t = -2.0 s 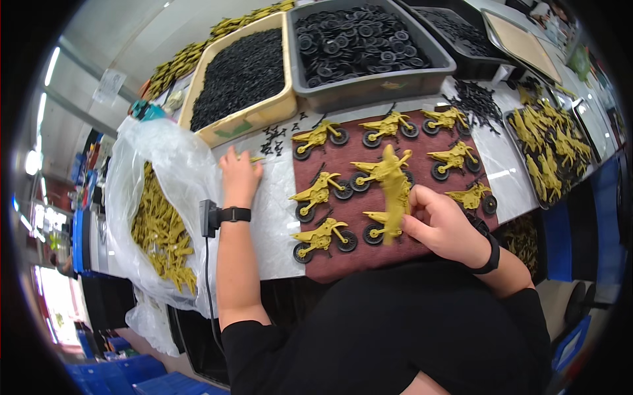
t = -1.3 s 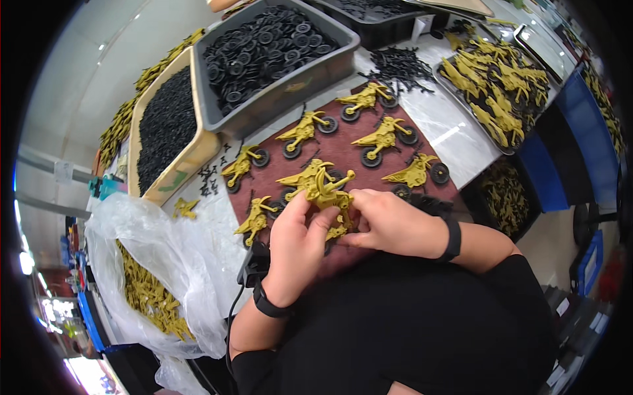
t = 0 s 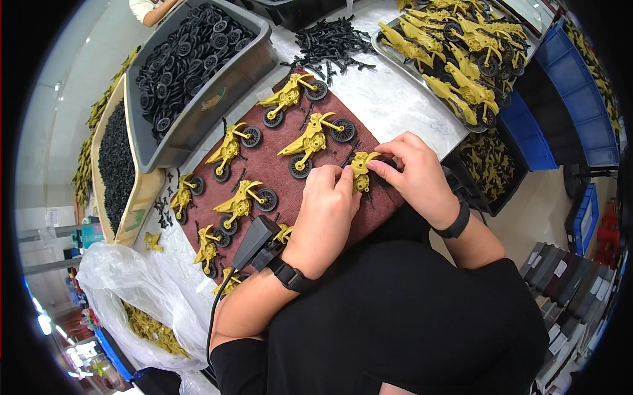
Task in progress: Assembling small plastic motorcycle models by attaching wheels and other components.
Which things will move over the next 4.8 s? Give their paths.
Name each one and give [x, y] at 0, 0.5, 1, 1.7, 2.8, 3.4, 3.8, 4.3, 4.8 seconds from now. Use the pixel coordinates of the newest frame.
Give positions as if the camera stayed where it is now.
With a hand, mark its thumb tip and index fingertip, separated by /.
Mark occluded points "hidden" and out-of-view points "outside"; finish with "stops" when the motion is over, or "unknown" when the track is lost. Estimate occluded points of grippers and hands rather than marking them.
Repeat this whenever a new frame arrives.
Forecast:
yellow toy motorcycle: [361, 172] [359, 172] [361, 174] [336, 199] [347, 212] [331, 194] [335, 194] [337, 194] [347, 232]
left hand: [355, 196]/[352, 169] [351, 199]/[349, 172] [350, 199]/[349, 175] [331, 216]/[321, 188] [335, 232]/[341, 209] [318, 223]/[318, 200] [328, 218]/[322, 199] [331, 219]/[324, 199] [335, 250]/[328, 231]
right hand: [374, 166]/[381, 155] [370, 168]/[381, 157] [360, 178]/[369, 158] [356, 208]/[351, 180] [357, 180]/[344, 206] [354, 237]/[363, 216] [351, 222]/[356, 217] [349, 231]/[362, 206] [353, 252]/[343, 214]

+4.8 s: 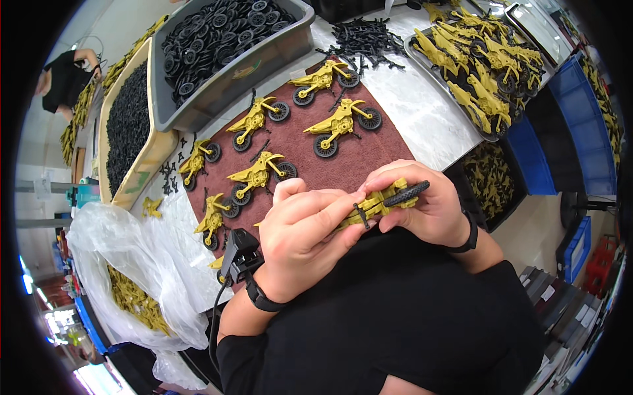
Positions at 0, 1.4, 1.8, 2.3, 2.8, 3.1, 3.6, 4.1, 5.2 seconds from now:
yellow toy motorcycle: [374, 205] [340, 188] [337, 189] [336, 186] [340, 155] [361, 141] [345, 137] [365, 123] [457, 68]
yellow toy motorcycle: [339, 122] [339, 122] [339, 122] [339, 122] [339, 122] [339, 122] [347, 122] [372, 113] [468, 62]
yellow toy motorcycle: [321, 79] [321, 79] [321, 79] [321, 79] [321, 79] [321, 79] [325, 74] [365, 107] [451, 67]
left hand: [356, 225]/[357, 201] [331, 204]/[326, 180] [318, 203]/[317, 180] [320, 197]/[320, 181] [291, 179]/[280, 146] [286, 153]/[286, 128] [312, 88]/[310, 61] [351, 146]/[356, 104] [448, 96]/[456, 42]
right hand: [376, 226]/[373, 186] [362, 190]/[352, 169] [356, 201]/[350, 172] [355, 197]/[351, 171] [355, 158]/[350, 137] [372, 132]/[373, 121] [343, 148]/[362, 107] [378, 98]/[385, 90] [465, 66]/[490, 59]

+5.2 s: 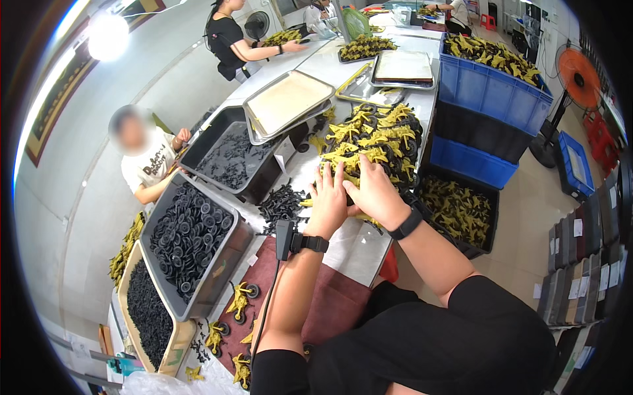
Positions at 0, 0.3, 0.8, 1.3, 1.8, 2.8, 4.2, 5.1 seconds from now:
yellow toy motorcycle: [344, 188] [348, 201] hidden hidden hidden hidden hidden hidden
yellow toy motorcycle: [240, 299] [240, 299] [240, 299] [240, 299] [242, 298] [300, 197] hidden hidden
yellow toy motorcycle: [249, 336] [249, 336] [249, 336] [249, 336] [249, 336] [271, 332] [376, 119] [360, 125]
yellow toy motorcycle: [289, 356] [289, 356] [289, 356] [289, 356] [289, 356] [269, 344] [374, 127] hidden
left hand: [358, 207]/[336, 165] [367, 211]/[336, 167] [378, 226]/[363, 181] [311, 243]/[293, 195] [250, 339]/[237, 324] [280, 347]/[257, 321] [353, 141]/[360, 109] [360, 140]/[370, 133]
right hand: [348, 184]/[364, 158] [395, 175]/[398, 157] [379, 220]/[393, 184] [397, 220]/[402, 200] [249, 280]/[249, 264] [333, 185]/[333, 176] [394, 107]/[392, 102] [373, 129]/[364, 101]

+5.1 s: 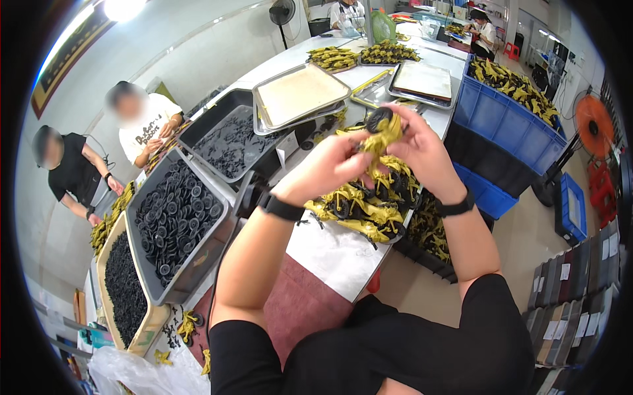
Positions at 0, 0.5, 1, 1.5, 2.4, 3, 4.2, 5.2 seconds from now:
yellow toy motorcycle: [381, 138] [338, 241] [330, 260] [340, 272] [321, 264] [316, 258] [318, 278] [321, 282]
left hand: [377, 154]/[389, 147] [350, 251]/[335, 227] [341, 273]/[328, 249] [336, 292]/[321, 272] [322, 297]/[323, 282] [314, 289]/[319, 278] [318, 289]/[307, 264] [313, 297]/[311, 274]
right hand: [393, 145]/[390, 113] [354, 254]/[352, 213] [356, 272]/[351, 232] [376, 270]/[349, 240] [343, 292]/[348, 285] [333, 277]/[333, 285] [335, 294]/[333, 258] [333, 302]/[332, 264]

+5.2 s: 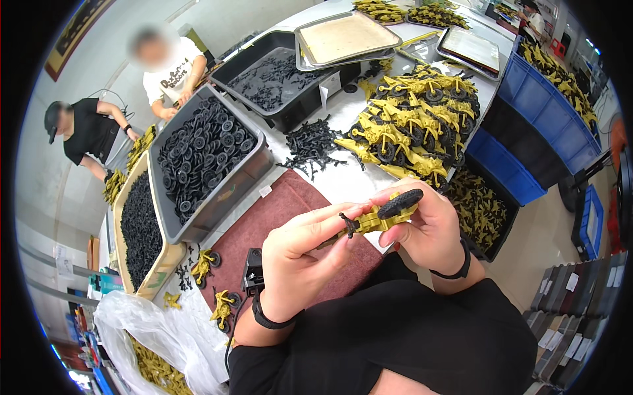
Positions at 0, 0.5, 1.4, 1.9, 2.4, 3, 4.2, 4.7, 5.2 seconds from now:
yellow toy motorcycle: [366, 221] [367, 221] [370, 226] [389, 205] [432, 129] [334, 198] [262, 267] stops
yellow toy motorcycle: [223, 308] [223, 308] [223, 308] [223, 308] [223, 308] [223, 308] [212, 265] [209, 256] [217, 320]
yellow toy motorcycle: [203, 266] [203, 266] [203, 266] [203, 266] [203, 266] [203, 266] [203, 266] [206, 262] [216, 329]
left hand: [354, 239]/[356, 211] [355, 238]/[357, 212] [358, 248]/[352, 216] [368, 232]/[376, 214] [361, 210]/[379, 190] [198, 290]/[185, 269] [219, 275]/[197, 246] [212, 270]/[196, 251] [223, 335]/[203, 312]
right hand: [375, 247]/[378, 203] [374, 245]/[378, 202] [391, 247]/[385, 200] [411, 206]/[414, 167] [451, 133]/[452, 118] [347, 189]/[343, 176] [269, 349]/[266, 338] [375, 390]/[378, 376] outside/[450, 394]

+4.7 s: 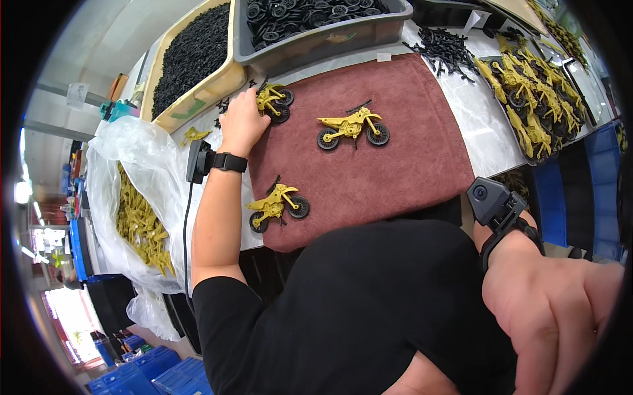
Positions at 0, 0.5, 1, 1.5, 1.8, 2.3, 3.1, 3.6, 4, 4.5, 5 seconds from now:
yellow toy motorcycle: [268, 101] [248, 174] [265, 194] [262, 182] [264, 184] [266, 189] [250, 191] [242, 192] [245, 196] [254, 195] [263, 190]
yellow toy motorcycle: [271, 99] [255, 180] [273, 200] [277, 188] [279, 190] [282, 195] [263, 192] [254, 191] [258, 196] [266, 195] [274, 192]
stack of metal trays: [592, 92] [592, 92] [592, 92] [592, 92] [592, 92] [592, 92] [581, 86] [569, 76] [566, 72] [579, 79] [528, 8]
left hand: [264, 117]/[255, 90] [249, 196]/[235, 159] [264, 213]/[254, 184] [255, 199]/[256, 167] [252, 213]/[264, 153] [242, 196]/[251, 149] [225, 206]/[223, 175] [228, 194]/[229, 173] [231, 200]/[233, 174] [239, 198]/[243, 169] [257, 214]/[249, 163]
right hand: [565, 295]/[574, 275] [577, 329]/[585, 319] unknown

